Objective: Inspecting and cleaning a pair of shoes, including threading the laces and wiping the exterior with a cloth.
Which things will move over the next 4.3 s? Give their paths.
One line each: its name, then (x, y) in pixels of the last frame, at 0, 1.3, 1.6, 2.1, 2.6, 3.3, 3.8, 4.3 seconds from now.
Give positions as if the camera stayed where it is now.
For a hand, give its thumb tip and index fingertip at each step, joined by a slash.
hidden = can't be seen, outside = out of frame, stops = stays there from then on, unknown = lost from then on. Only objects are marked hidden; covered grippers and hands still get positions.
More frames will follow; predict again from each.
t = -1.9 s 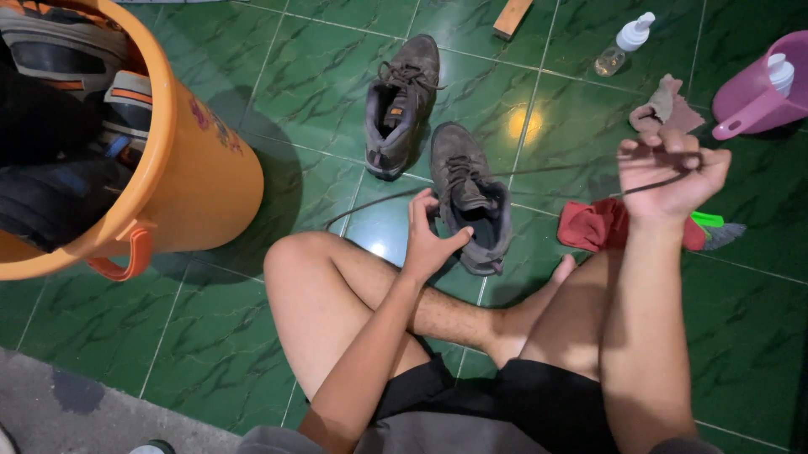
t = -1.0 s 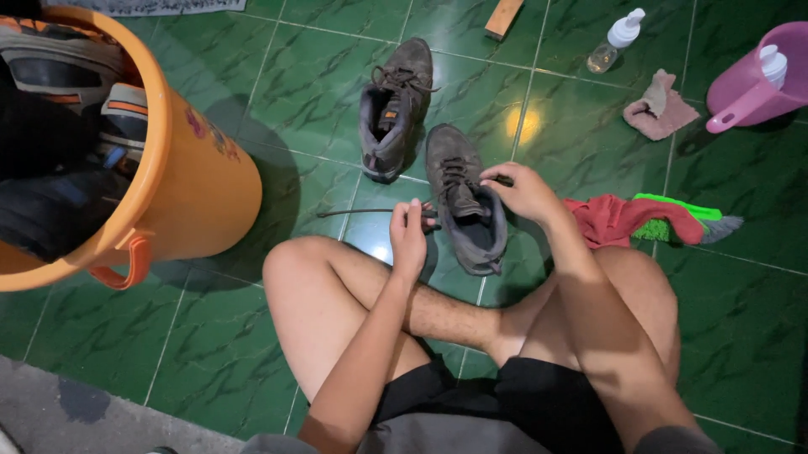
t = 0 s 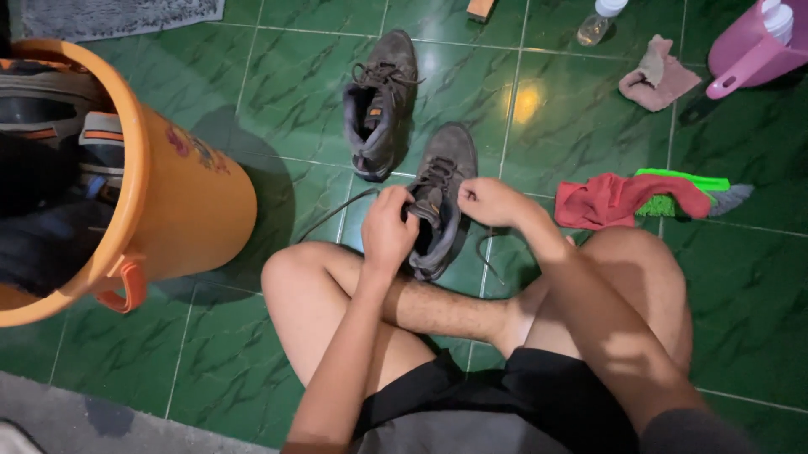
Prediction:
grey suede shoe: (439, 199) (432, 191) (406, 190) (429, 191) (437, 195) (432, 193) stops
dark brown shoelace: (439, 184) (478, 128) (435, 148) (441, 193) (445, 198) (440, 195) stops
left hand: (411, 214)/(411, 204) (438, 212)/(441, 197) (410, 219)/(412, 208) (446, 241)/(444, 218) stops
right hand: (460, 205)/(469, 208) (531, 124)/(517, 127) (503, 150)/(506, 162) (468, 210)/(457, 189) (460, 215)/(453, 200) (465, 210)/(460, 203) (458, 210)/(454, 205) (458, 214)/(451, 210)

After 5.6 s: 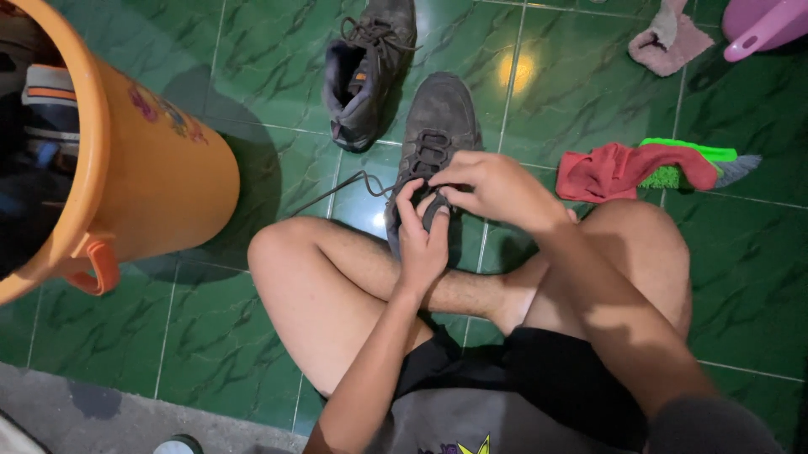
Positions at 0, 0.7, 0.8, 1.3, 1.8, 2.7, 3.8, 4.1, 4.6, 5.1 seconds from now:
grey suede shoe: (433, 160) (430, 159) (428, 159) (429, 158) (424, 159) stops
dark brown shoelace: (427, 164) (419, 163) (419, 164) (417, 162) (417, 169) (515, 233) (400, 164) stops
left hand: (442, 213)/(421, 182) (440, 209)/(421, 180) (439, 208)/(420, 179) (440, 207)/(421, 179) (440, 201)/(424, 189) (436, 197)/(421, 188) (433, 204)/(417, 199) (433, 207)/(418, 201) (430, 206)/(416, 201) (439, 182)/(427, 180)
right hand: (447, 194)/(433, 186) (439, 194)/(436, 192) (438, 193)/(436, 192) (431, 188)/(429, 186) (466, 148)/(456, 144) (805, 306)/(773, 281) (466, 177)/(465, 166) (466, 160)/(474, 154) (460, 158)/(459, 176) (468, 206)/(468, 182)

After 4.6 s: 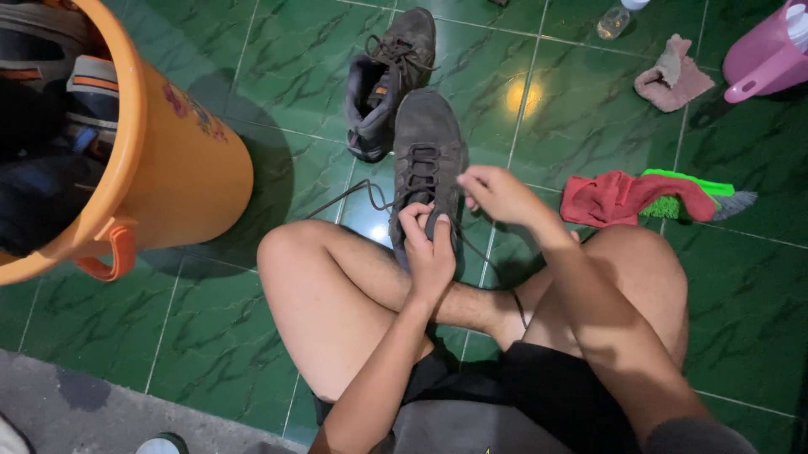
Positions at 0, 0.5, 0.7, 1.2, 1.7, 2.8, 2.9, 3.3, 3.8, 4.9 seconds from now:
grey suede shoe: (427, 177) (431, 177) (434, 184) (436, 186) (438, 190) (433, 188) (433, 188) (440, 192) (436, 189) (450, 188)
dark brown shoelace: (422, 180) (422, 180) (422, 180) (422, 180) (428, 175) (381, 186) (380, 187) (346, 187) (292, 196) (520, 158)
left hand: (441, 219)/(428, 214) (450, 198)/(439, 195) (452, 197)/(440, 183) (429, 214)/(428, 191) (412, 209)/(409, 190) (369, 180)/(380, 185) (355, 179)/(369, 183) (273, 174)/(295, 169) (123, 198)/(160, 180) (447, 227)/(433, 216)
right hand: (470, 177)/(469, 194) (476, 222)/(476, 200) (456, 223)/(467, 210) (465, 207)/(478, 214) (472, 214)/(488, 222) (476, 203)/(480, 200) (469, 211)/(475, 196) (465, 212)/(476, 196) (482, 225)/(473, 199) (677, 103)/(649, 130)

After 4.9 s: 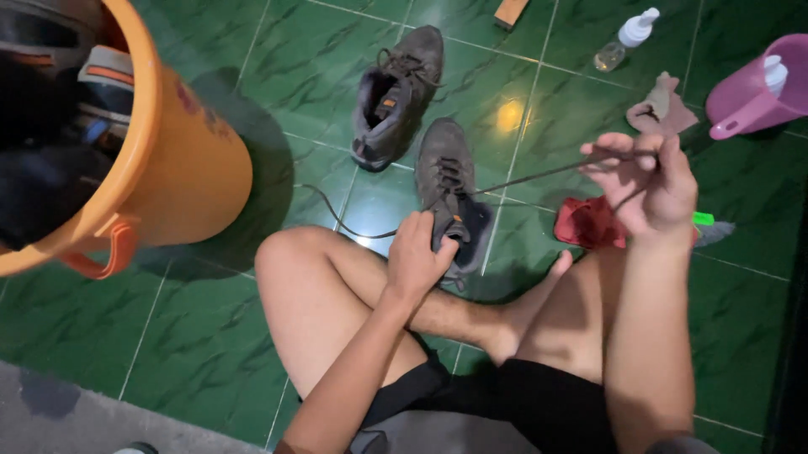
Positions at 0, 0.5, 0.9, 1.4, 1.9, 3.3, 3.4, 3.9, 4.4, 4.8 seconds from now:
grey suede shoe: (451, 199) (472, 202) (470, 202) (452, 202) (449, 206) (468, 210) (469, 209) (465, 215) stops
dark brown shoelace: (537, 175) (556, 173) (472, 191) (453, 188) (447, 195) (455, 201) (454, 199) (444, 200) (444, 199) (420, 208)
left hand: (448, 238)/(435, 226) (477, 240)/(464, 204) (468, 237)/(460, 205) (458, 242)/(449, 199) (459, 240)/(435, 220) (450, 229)/(444, 199) (451, 230)/(444, 199) (430, 210)/(438, 201) (429, 206)/(436, 204) (333, 206)/(348, 208)
right hand: (677, 138)/(650, 161) (675, 92)/(662, 82) (502, 180)/(486, 174) (473, 198)/(467, 195) (462, 206)/(456, 201) (468, 200)/(464, 198) (465, 200)/(461, 198) (453, 199)/(447, 197) (463, 204)/(443, 183) (501, 191)/(488, 168)

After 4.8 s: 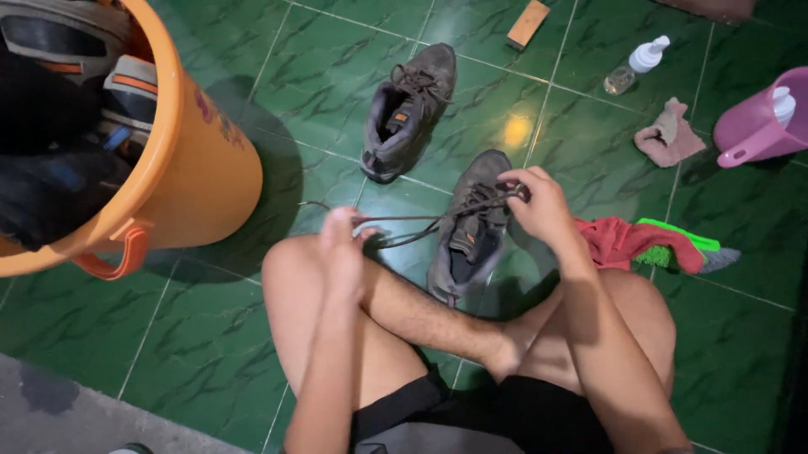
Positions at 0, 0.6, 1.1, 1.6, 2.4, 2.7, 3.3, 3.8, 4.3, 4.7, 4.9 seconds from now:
grey suede shoe: (472, 226) (483, 222) (479, 218) stops
dark brown shoelace: (429, 218) (394, 231) (458, 204) (441, 199) (387, 191) (389, 193) (489, 197) (480, 198) (477, 194) (444, 227) (444, 227)
left hand: (343, 214)/(357, 217) (268, 226)/(270, 231) (437, 208)/(445, 208) (420, 196)/(422, 200) (268, 163)/(283, 179) (238, 191)/(266, 206) (479, 197)/(482, 188) (483, 228)/(478, 208) (486, 226)/(477, 203) (345, 207)/(307, 177) (245, 224)/(275, 255)
right hand: (510, 203)/(499, 180) (480, 236)/(481, 204) (485, 240)/(508, 243) (504, 217)/(512, 223) (509, 202)/(509, 222) (506, 206)/(510, 221) (509, 213)/(501, 209) (501, 222)/(496, 216) (493, 224)/(488, 209) (484, 241)/(483, 211) (482, 238)/(480, 209)

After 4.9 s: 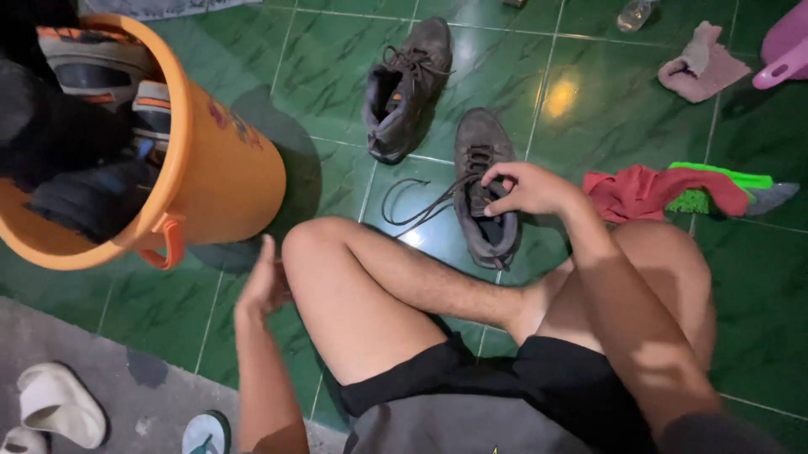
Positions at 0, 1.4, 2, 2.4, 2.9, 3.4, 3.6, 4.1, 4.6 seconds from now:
dark brown shoelace: (432, 206) (432, 206) (432, 206) (446, 183) (442, 178) (364, 161) (355, 147) (368, 167) (386, 180)
left hand: (266, 228)/(301, 253) (280, 221)/(304, 207) (318, 213)/(317, 205) (442, 176)/(439, 187) (430, 184)/(428, 183) (271, 143)/(285, 161) (233, 116)/(252, 132) (267, 120)/(261, 102) (342, 129)/(343, 94)
right hand: (488, 213)/(486, 185) (493, 218)/(490, 192) (498, 217)/(495, 192) (502, 202)/(505, 181) (512, 199)/(516, 188) (517, 189)/(509, 189) (509, 191)/(499, 182) stops

